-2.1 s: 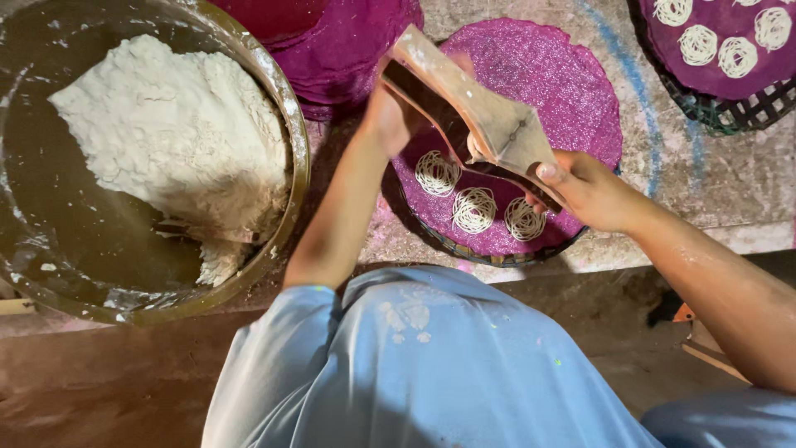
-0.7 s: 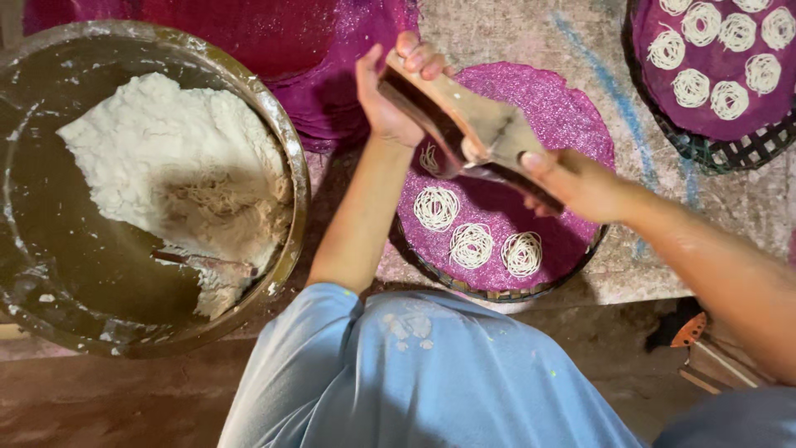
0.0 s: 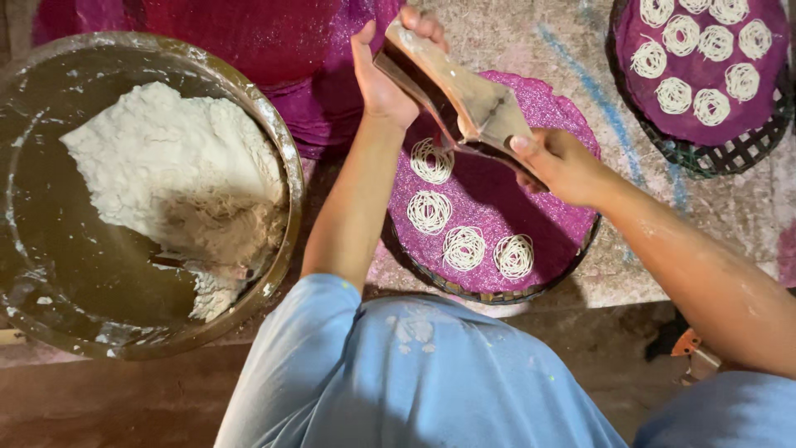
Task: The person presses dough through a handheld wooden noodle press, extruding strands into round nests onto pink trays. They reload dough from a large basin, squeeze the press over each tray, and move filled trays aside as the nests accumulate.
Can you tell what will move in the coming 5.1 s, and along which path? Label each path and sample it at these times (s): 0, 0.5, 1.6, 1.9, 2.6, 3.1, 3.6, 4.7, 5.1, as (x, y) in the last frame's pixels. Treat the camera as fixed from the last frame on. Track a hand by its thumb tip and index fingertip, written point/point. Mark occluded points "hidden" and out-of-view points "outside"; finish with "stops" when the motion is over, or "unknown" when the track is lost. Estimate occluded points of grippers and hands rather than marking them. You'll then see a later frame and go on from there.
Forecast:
wooden noodle press: (470, 109) (491, 94) (486, 80) (505, 71) (533, 66) (491, 150) (486, 149) (562, 140) (594, 169)
left hand: (372, 22)/(410, 26) (404, 114)/(410, 112) outside/(416, 6) outside (450, 66)/(444, 59) (395, 61)/(421, 93) (397, 59)/(420, 88) (441, 158)/(453, 146) (448, 155)/(453, 144)
right hand: (517, 139)/(524, 173) (528, 133)/(524, 154) (531, 105)/(533, 143) (551, 95)/(555, 120) (570, 103)/(562, 134) (536, 178)/(538, 198) (529, 173)/(532, 195) (593, 195)/(566, 210) (604, 240)/(557, 240)

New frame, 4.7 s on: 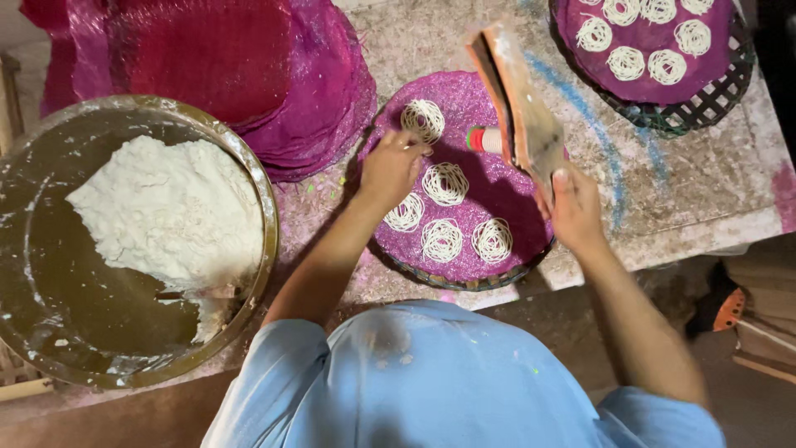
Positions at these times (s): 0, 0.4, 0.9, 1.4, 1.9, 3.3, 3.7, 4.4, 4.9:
wooden noodle press: (522, 124) (561, 147) (589, 170) (348, 283) (250, 407) (118, 282) (106, 273) (171, 219) (115, 200)
thin dough spatula: (201, 295) (201, 295) (201, 295) (201, 295) (201, 295) hidden (272, 306) (159, 263) (231, 232)
left hand: (418, 164)/(427, 151) (425, 161)/(428, 150) (394, 115)/(399, 97) (407, 269)/(414, 257) (223, 387)/(231, 338) (154, 279)/(101, 262) (154, 268)/(108, 239) (185, 237)/(183, 218) (148, 215)/(124, 197)
right hand: (561, 171)/(544, 191) (583, 213)/(543, 223) (603, 240)/(556, 227) (433, 317)/(454, 267) (327, 386)/(341, 362) (315, 266)/(302, 256) (323, 291)/(306, 284) (243, 251)/(209, 238) (252, 237)/(227, 216)

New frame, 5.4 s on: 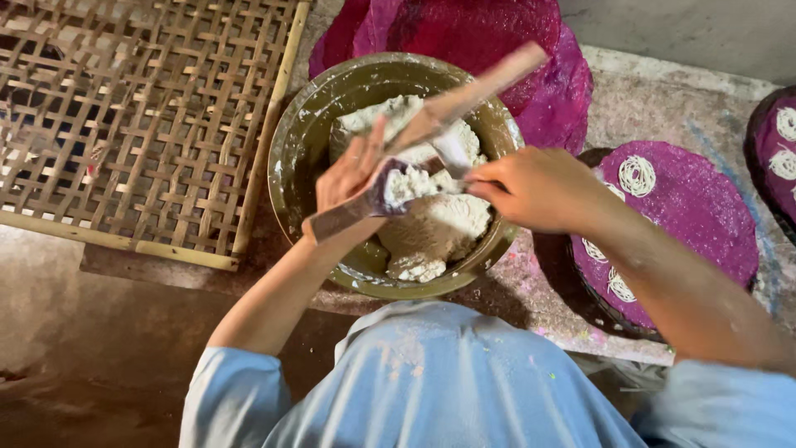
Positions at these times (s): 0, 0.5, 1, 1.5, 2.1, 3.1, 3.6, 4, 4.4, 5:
wooden noodle press: (398, 168) (383, 175) (355, 146) (368, 133) (496, 212) (703, 245) (772, 280) (691, 293) (659, 264) (654, 268)
round pink mesh tray with noodle nests: (665, 234) (665, 234) (665, 234) (665, 234) (665, 234) (665, 234) (608, 214) (658, 226) stops
thin dough spatula: (458, 185) (442, 189) (417, 153) (419, 182) (398, 189) stops
left hand: (399, 173)/(386, 131) (388, 193)/(401, 155) (377, 170)/(356, 131) (370, 154)/(358, 108) (449, 267)/(476, 237) (550, 245)/(523, 203) (527, 165)/(539, 137) (632, 183)/(689, 175) (599, 174)/(615, 177) (587, 173)/(604, 182)
right hand: (481, 195)/(476, 193) (498, 203)/(482, 184) (456, 182)/(438, 152) (440, 203)/(429, 181) (589, 162)/(543, 111) (729, 350)/(674, 285) (790, 332)/(714, 290) (757, 337)/(667, 346) (708, 303)/(676, 339) (696, 302)/(676, 342)

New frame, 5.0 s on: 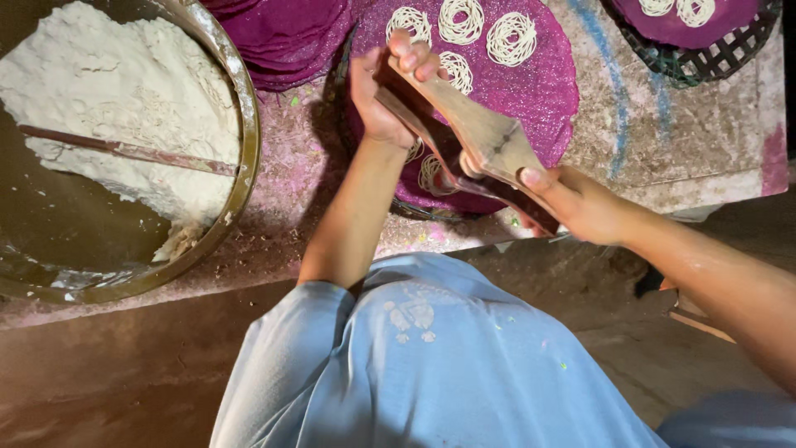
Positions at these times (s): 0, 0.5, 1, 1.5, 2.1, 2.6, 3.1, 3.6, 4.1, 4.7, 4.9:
wooden noodle press: (479, 147) (490, 132) (516, 116) (488, 92) (500, 101) (511, 84) (529, 125) (515, 144) (527, 144) (546, 112) (567, 100)
left hand: (374, 48)/(395, 56) (419, 74)/(451, 111) (427, 99)/(438, 73) outside/(419, 19) (403, 6)/(431, 27) (447, 54)/(471, 93) (438, 54)/(476, 50) (426, 36)/(452, 72) (437, 40)/(460, 74) (480, 102)/(484, 111) (463, 145)/(472, 113)
right hand: (528, 172)/(526, 216) (545, 165)/(535, 195) (564, 159)/(536, 187) (539, 128)/(533, 168) (550, 124)/(549, 167) (560, 123)/(551, 153) (577, 166)/(553, 203) (560, 173)/(555, 213) (572, 168)/(570, 204) (583, 158)/(573, 186) (606, 157)/(582, 177)

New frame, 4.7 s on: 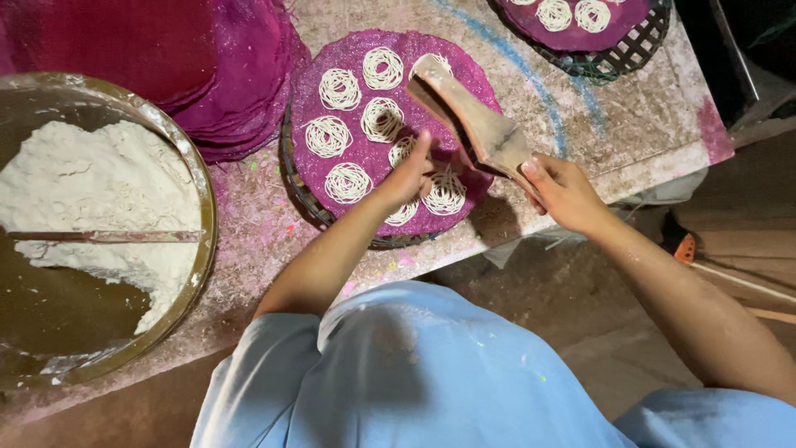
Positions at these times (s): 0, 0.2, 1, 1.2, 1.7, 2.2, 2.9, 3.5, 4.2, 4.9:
wooden noodle press: (485, 131) (501, 117) (281, 365) (230, 403) (108, 262) (29, 270) (19, 265) (110, 232) (82, 225) (52, 219)
thin dough spatula: (105, 236) (105, 236) (105, 236) (105, 236) (105, 236) (146, 257) (203, 286) (94, 232) (22, 267) outside
left hand: (427, 135)/(437, 141) (421, 174)/(423, 145) (284, 366)/(292, 330) (221, 381)/(229, 355) (64, 337)/(117, 309) (75, 278)/(50, 276) (67, 267)/(29, 257) (145, 257)/(106, 214) (117, 232)/(79, 216) (82, 228)/outside
right hand: (527, 164)/(529, 191) (548, 159)/(535, 182) (313, 290)/(289, 273) (267, 374)/(279, 341) (203, 157)/(170, 166) (237, 195)/(220, 187) (264, 265)/(237, 275) (175, 201)/(160, 205) (121, 241)/(105, 224) (117, 227)/(96, 217)

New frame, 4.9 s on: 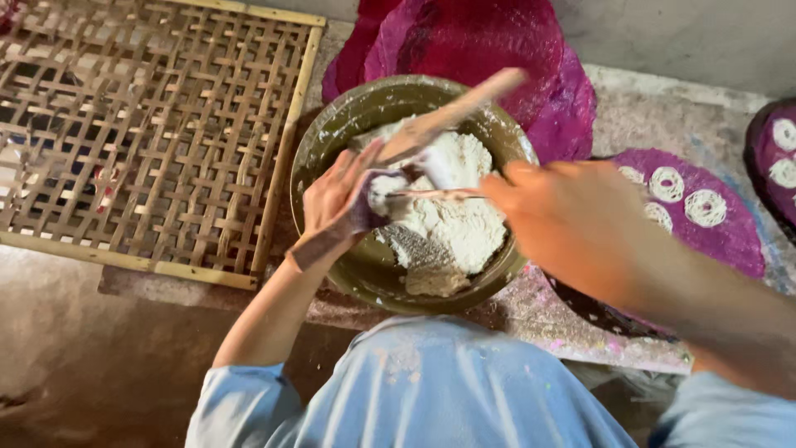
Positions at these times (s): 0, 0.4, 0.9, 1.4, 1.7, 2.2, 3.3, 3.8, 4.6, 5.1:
wooden noodle press: (386, 174) (364, 157) (382, 146) (409, 136) (524, 225) (609, 306) (738, 280) (713, 281) (672, 261) (662, 252)
round pink mesh tray with noodle nests: (674, 236) (674, 236) (674, 236) (674, 236) (674, 236) (674, 236) (590, 240) (636, 239) stops
thin dough spatula: (448, 194) (451, 172) (444, 176) (458, 185) stops
left hand: (397, 190)/(372, 135) (377, 174)/(377, 127) (384, 166)/(379, 105) (403, 192)/(405, 168) (479, 266)/(489, 228) (625, 337)/(632, 293) (536, 168)/(541, 139) (650, 180)/(673, 182) (600, 175)/(615, 185) (606, 203)/(617, 233)
right hand: (523, 213)/(499, 198) (495, 208)/(478, 185) (461, 204)/(455, 178) (473, 182)/(490, 124) (632, 200)/(617, 130) (643, 348)/(665, 311) (762, 335)/(707, 317) (776, 314)/(719, 348) (718, 295)/(704, 339) (727, 295)/(705, 321)

